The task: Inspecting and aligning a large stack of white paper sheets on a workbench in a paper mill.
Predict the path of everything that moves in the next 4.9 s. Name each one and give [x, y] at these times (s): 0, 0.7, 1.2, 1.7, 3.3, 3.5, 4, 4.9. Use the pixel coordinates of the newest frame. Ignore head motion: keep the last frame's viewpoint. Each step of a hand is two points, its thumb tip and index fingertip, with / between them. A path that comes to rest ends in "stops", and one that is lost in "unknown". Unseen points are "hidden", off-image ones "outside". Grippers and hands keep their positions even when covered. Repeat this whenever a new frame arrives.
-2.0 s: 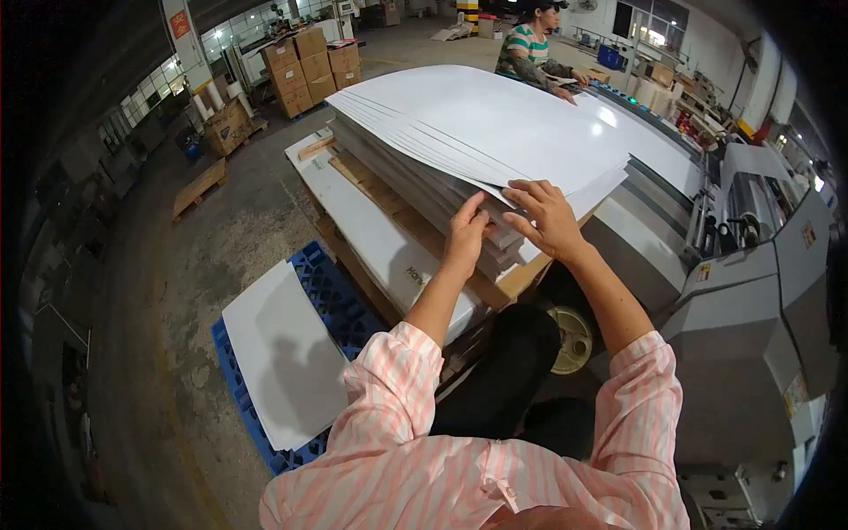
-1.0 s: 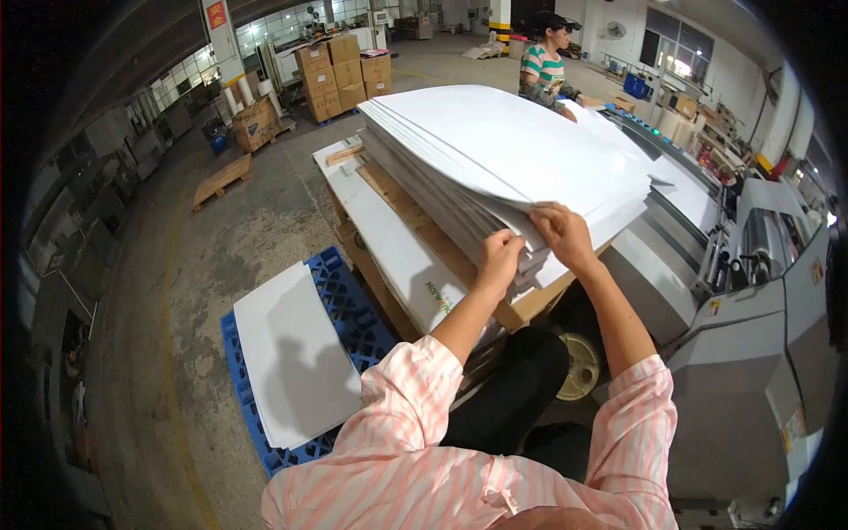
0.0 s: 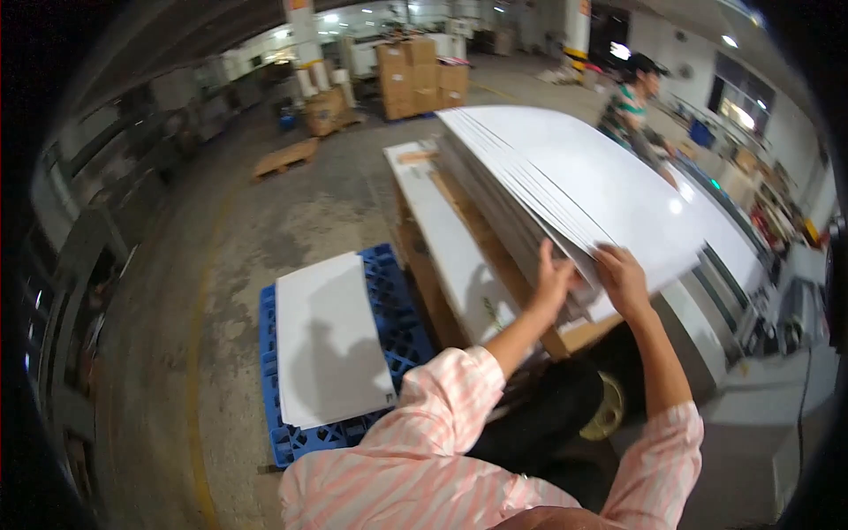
left hand: [572, 260]/[550, 240] [569, 258]/[551, 246] [574, 257]/[580, 270] [587, 273]/[586, 282] [569, 257]/[559, 247] [567, 255]/[561, 249] [574, 251]/[560, 244] [578, 259]/[582, 264]
right hand: [602, 269]/[595, 252] [585, 271]/[588, 268] [596, 261]/[603, 252] [609, 236]/[610, 239] [598, 272]/[589, 259] [591, 269]/[592, 261] [595, 254]/[598, 245] [595, 262]/[593, 256]

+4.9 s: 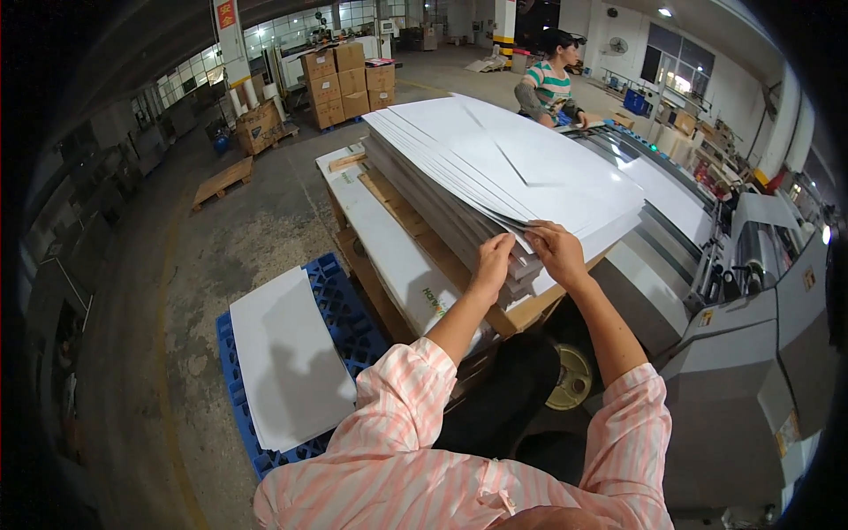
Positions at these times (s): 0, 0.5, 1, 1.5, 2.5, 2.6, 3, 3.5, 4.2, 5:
fanned bunch of large white paper sheets: [510, 162] [510, 151] [511, 159] [510, 163] [543, 177] [542, 173] [543, 176] [538, 174] [533, 178] [540, 173]
left hand: [514, 236]/[519, 241] [514, 241]/[516, 233] [514, 249]/[515, 243] [516, 243]/[513, 244] [504, 240]/[501, 234] [498, 239]/[495, 232] [497, 238]/[495, 231] [498, 239]/[496, 232] [488, 233]/[487, 227] [486, 219]/[483, 213]
right hand: [532, 236]/[529, 231] [530, 215]/[532, 213] [532, 242]/[531, 235] [528, 226]/[529, 227] [528, 318]/[545, 299] [526, 323]/[544, 305] [518, 339]/[521, 340] [508, 356]/[512, 353] [503, 352]/[506, 351] [502, 350]/[506, 345]

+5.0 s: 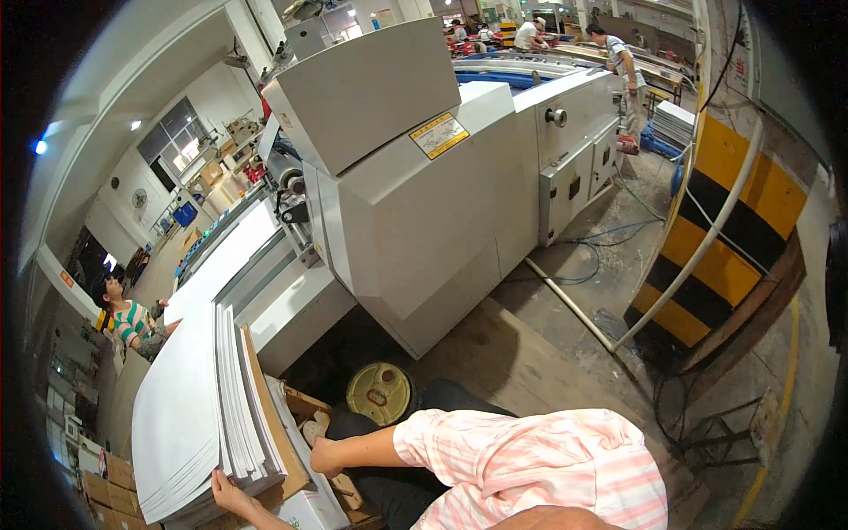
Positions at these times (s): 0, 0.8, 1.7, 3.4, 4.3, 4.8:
fanned bunch of large white paper sheets: [179, 411] [178, 410] [188, 424] [174, 449] [168, 446] [165, 445]
left hand: [215, 471]/[213, 469] [212, 473]/[209, 470] [227, 470]/[226, 469] [223, 460]/[227, 461] stops
right hand: [333, 471]/[330, 465] [332, 474]/[329, 469] [294, 453]/[293, 453] [439, 515]/[433, 512] [223, 455]/[217, 452] [223, 440]/[220, 437]

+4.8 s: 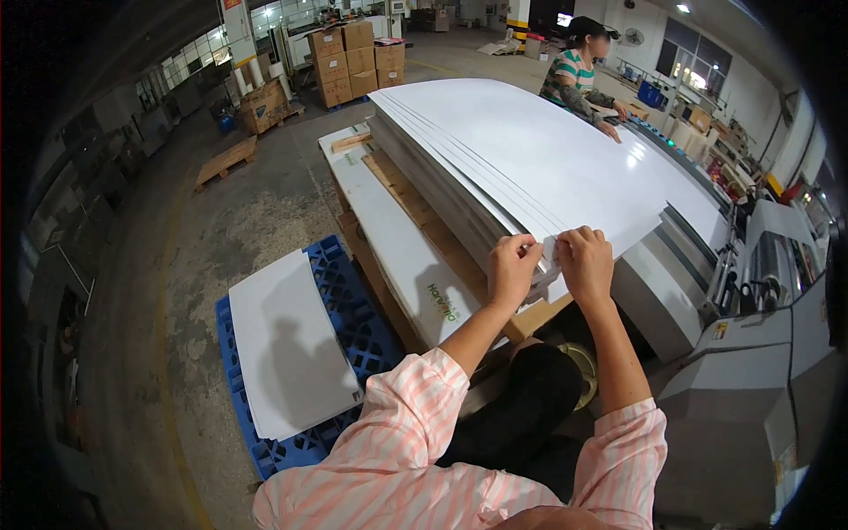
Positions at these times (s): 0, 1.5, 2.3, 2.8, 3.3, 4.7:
left hand: [538, 245]/[532, 242] [530, 236]/[501, 221] [525, 236]/[535, 238] [533, 252]/[538, 247] [505, 236]/[499, 226] [537, 243]/[542, 256]
right hand: [562, 245]/[564, 240] [554, 234]/[558, 231] [543, 251]/[547, 234] [552, 234]/[554, 236] [546, 249]/[549, 246] [549, 217]/[551, 206]

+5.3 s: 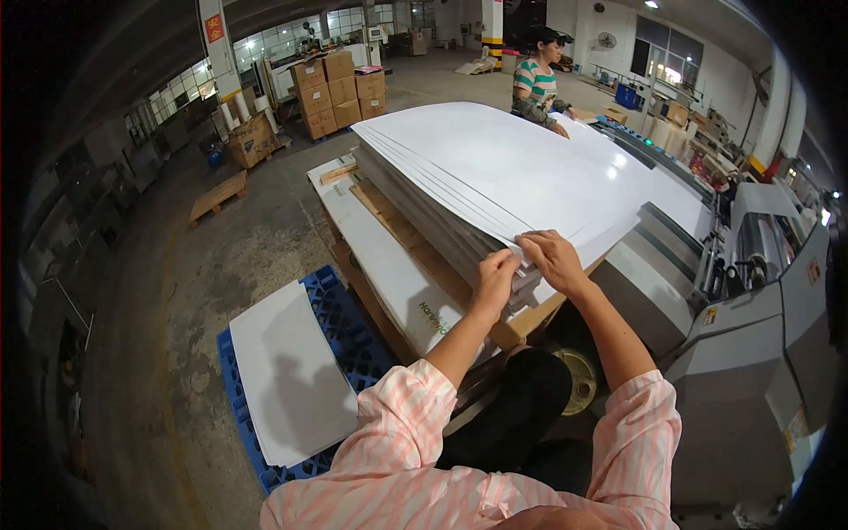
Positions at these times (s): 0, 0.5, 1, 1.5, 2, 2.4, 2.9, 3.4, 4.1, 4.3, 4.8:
fanned bunch of large white paper sheets: [501, 170] [506, 155] [503, 166] [501, 168] [496, 164] [502, 155] [502, 164] [504, 171] [504, 166] [500, 160] [498, 147]
left hand: [516, 255]/[521, 265] [513, 265]/[517, 255] [499, 249]/[485, 237] [505, 249]/[496, 239] [502, 244]/[497, 241] [514, 257]/[517, 267] [515, 252]/[522, 250] [503, 251]/[486, 240] [505, 249]/[496, 240] [506, 244]/[489, 236] [516, 256]/[522, 265]
right hand: [525, 246]/[522, 241] [536, 208]/[534, 206] [542, 259]/[524, 244] [525, 252]/[530, 251] [528, 246]/[534, 237] [543, 204]/[544, 212] [527, 241]/[529, 230] [533, 253]/[524, 241] [520, 248]/[530, 252] [529, 228]/[540, 229] [552, 180]/[546, 204]

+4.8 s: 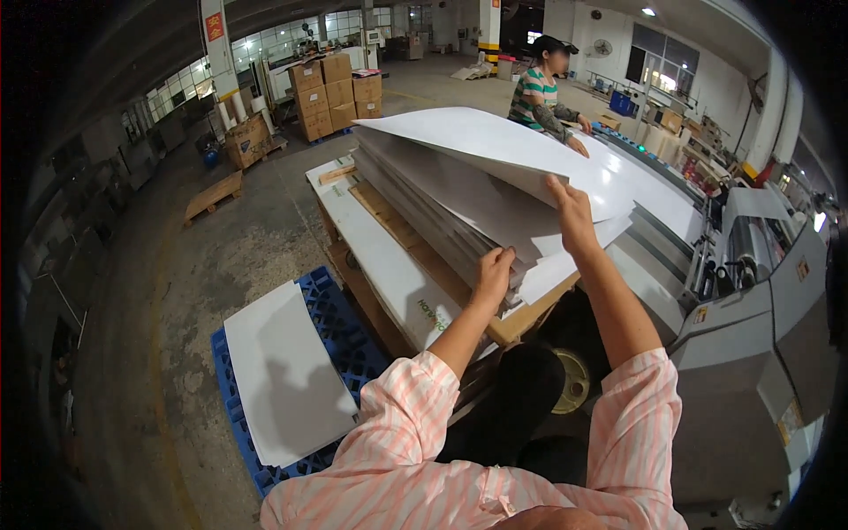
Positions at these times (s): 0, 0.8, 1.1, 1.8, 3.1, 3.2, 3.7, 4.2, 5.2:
fanned bunch of large white paper sheets: [497, 148] [499, 149] [512, 173] [538, 182] [537, 180] [541, 181] [564, 195] [570, 203] [544, 190]
left hand: [512, 254]/[518, 262] [517, 258]/[521, 252] [497, 245]/[508, 251] [489, 227]/[492, 235] [473, 215]/[471, 220] [469, 214]/[469, 217] [474, 227]/[470, 243] [473, 231]/[467, 251] [465, 221]/[461, 220]
right hand: [548, 181]/[542, 203] [543, 194]/[533, 198] [507, 254]/[503, 247] [503, 376]/[504, 373] [533, 383]/[532, 384] [548, 371]/[547, 373] [565, 316]/[556, 321] [585, 315]/[573, 323] [557, 293]/[546, 301]

